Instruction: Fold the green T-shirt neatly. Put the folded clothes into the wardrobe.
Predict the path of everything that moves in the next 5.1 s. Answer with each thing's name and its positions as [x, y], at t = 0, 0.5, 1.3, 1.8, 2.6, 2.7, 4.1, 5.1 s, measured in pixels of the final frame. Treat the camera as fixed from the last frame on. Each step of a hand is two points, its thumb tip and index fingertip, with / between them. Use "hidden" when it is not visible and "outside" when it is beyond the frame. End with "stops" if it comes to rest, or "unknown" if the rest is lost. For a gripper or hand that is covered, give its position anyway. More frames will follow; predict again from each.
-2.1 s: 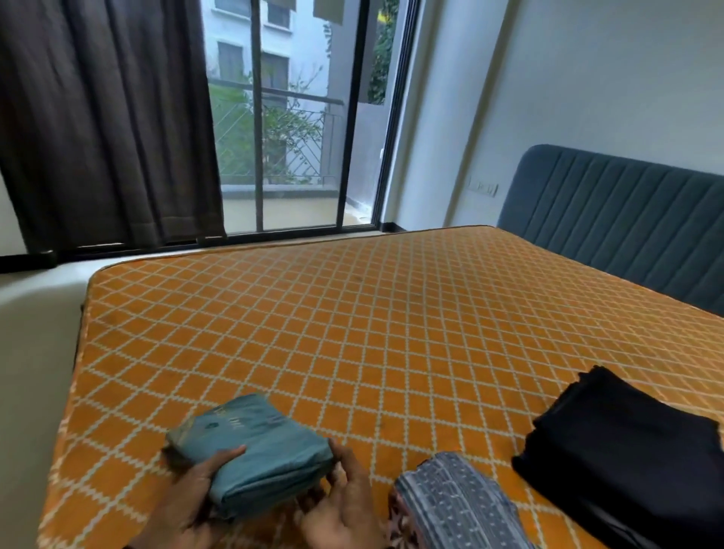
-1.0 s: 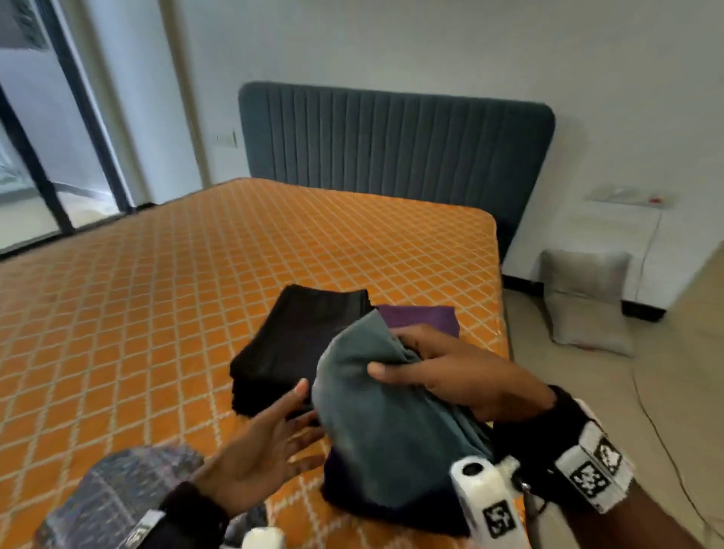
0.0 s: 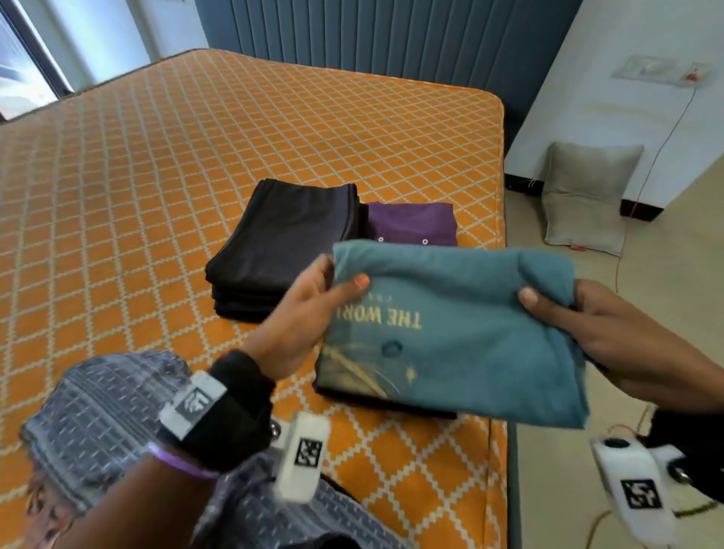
green printed T-shirt: [452, 331] [404, 362] [391, 351] [184, 264] hidden hidden hidden hidden
left hand: [365, 285]/[366, 269] [351, 350]/[322, 353] [363, 328]/[377, 335] [51, 284]/[95, 274] unknown
right hand: [522, 299]/[496, 294] [448, 372]/[456, 361] [421, 340]/[403, 342] [213, 238]/[185, 238] unknown

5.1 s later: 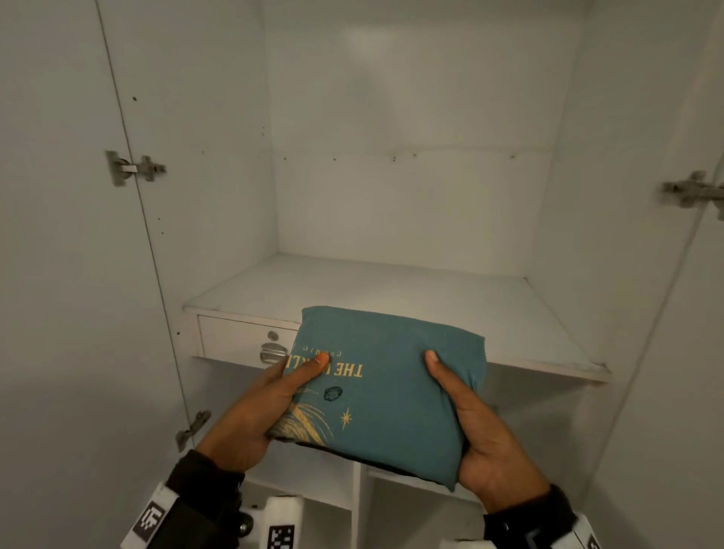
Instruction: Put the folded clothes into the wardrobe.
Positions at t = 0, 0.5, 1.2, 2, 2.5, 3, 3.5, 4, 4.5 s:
green printed T-shirt: [385, 391] [327, 297] [293, 253] [281, 245] [276, 236] hidden hidden hidden hidden
folded navy clothes: [379, 465] [320, 331] [311, 270] [277, 266] [273, 253] hidden hidden hidden hidden
left hand: [327, 358]/[332, 360] [287, 285]/[294, 298] [283, 271]/[287, 271] [259, 259]/[263, 262] [154, 321]/[155, 318] outside unknown
right hand: [426, 356]/[404, 367] [356, 270]/[341, 288] [299, 240]/[313, 228] [279, 253]/[282, 249] [182, 258]/[182, 266] outside unknown

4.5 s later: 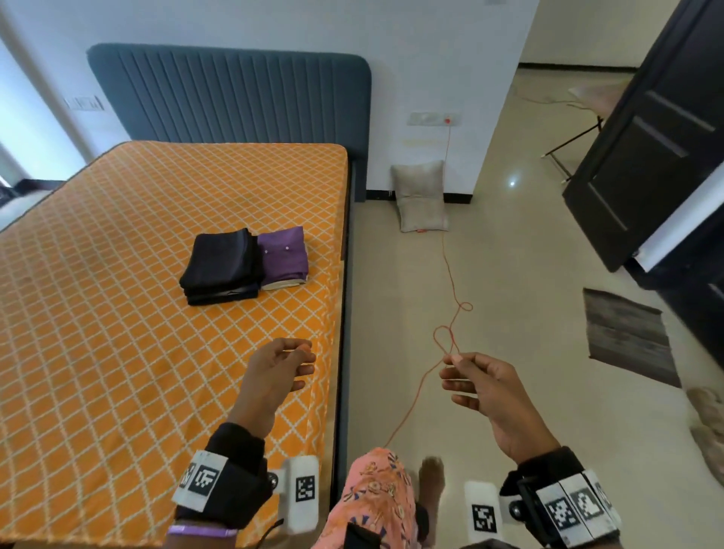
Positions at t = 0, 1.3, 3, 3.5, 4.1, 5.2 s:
folded stack with purple buttoned shirt: [282, 257] [282, 257] [349, 280] [391, 375] outside hidden
left hand: [303, 346]/[310, 345] [270, 232]/[275, 236] [361, 300]/[354, 321] [426, 420]/[418, 449] outside unknown
right hand: [455, 359]/[445, 361] [298, 198]/[298, 199] [339, 264]/[338, 274] [342, 367]/[339, 389] outside unknown

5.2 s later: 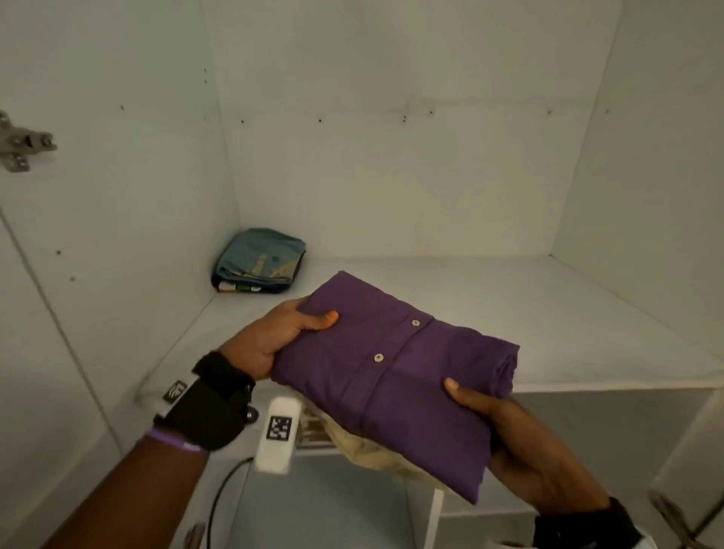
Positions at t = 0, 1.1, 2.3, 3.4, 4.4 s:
folded stack with purple buttoned shirt: [394, 376] [350, 255] [340, 284] stops
left hand: [339, 318]/[343, 312] [331, 275]/[322, 241] [461, 325]/[454, 305] unknown
right hand: [443, 383]/[437, 370] [330, 280]/[333, 311] [497, 353]/[495, 362] unknown

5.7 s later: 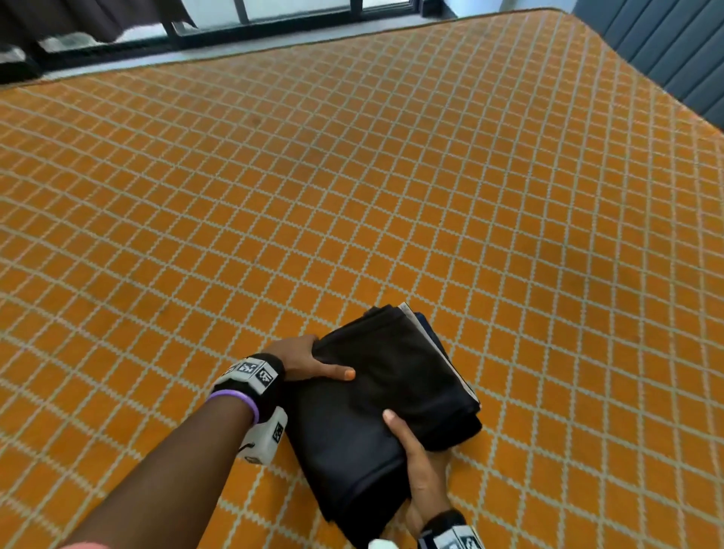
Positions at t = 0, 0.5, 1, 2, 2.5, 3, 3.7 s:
stack of folded black trousers: [379, 413] [347, 504] outside hidden hidden hidden hidden
left hand: [356, 373]/[326, 357] outside/[308, 479] unknown

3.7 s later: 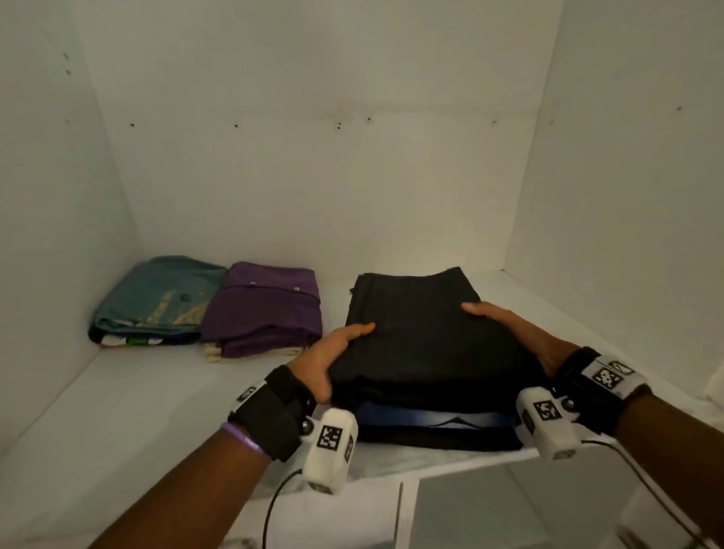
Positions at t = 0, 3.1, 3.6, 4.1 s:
stack of folded black trousers: [428, 351] [422, 301] [422, 301] hidden

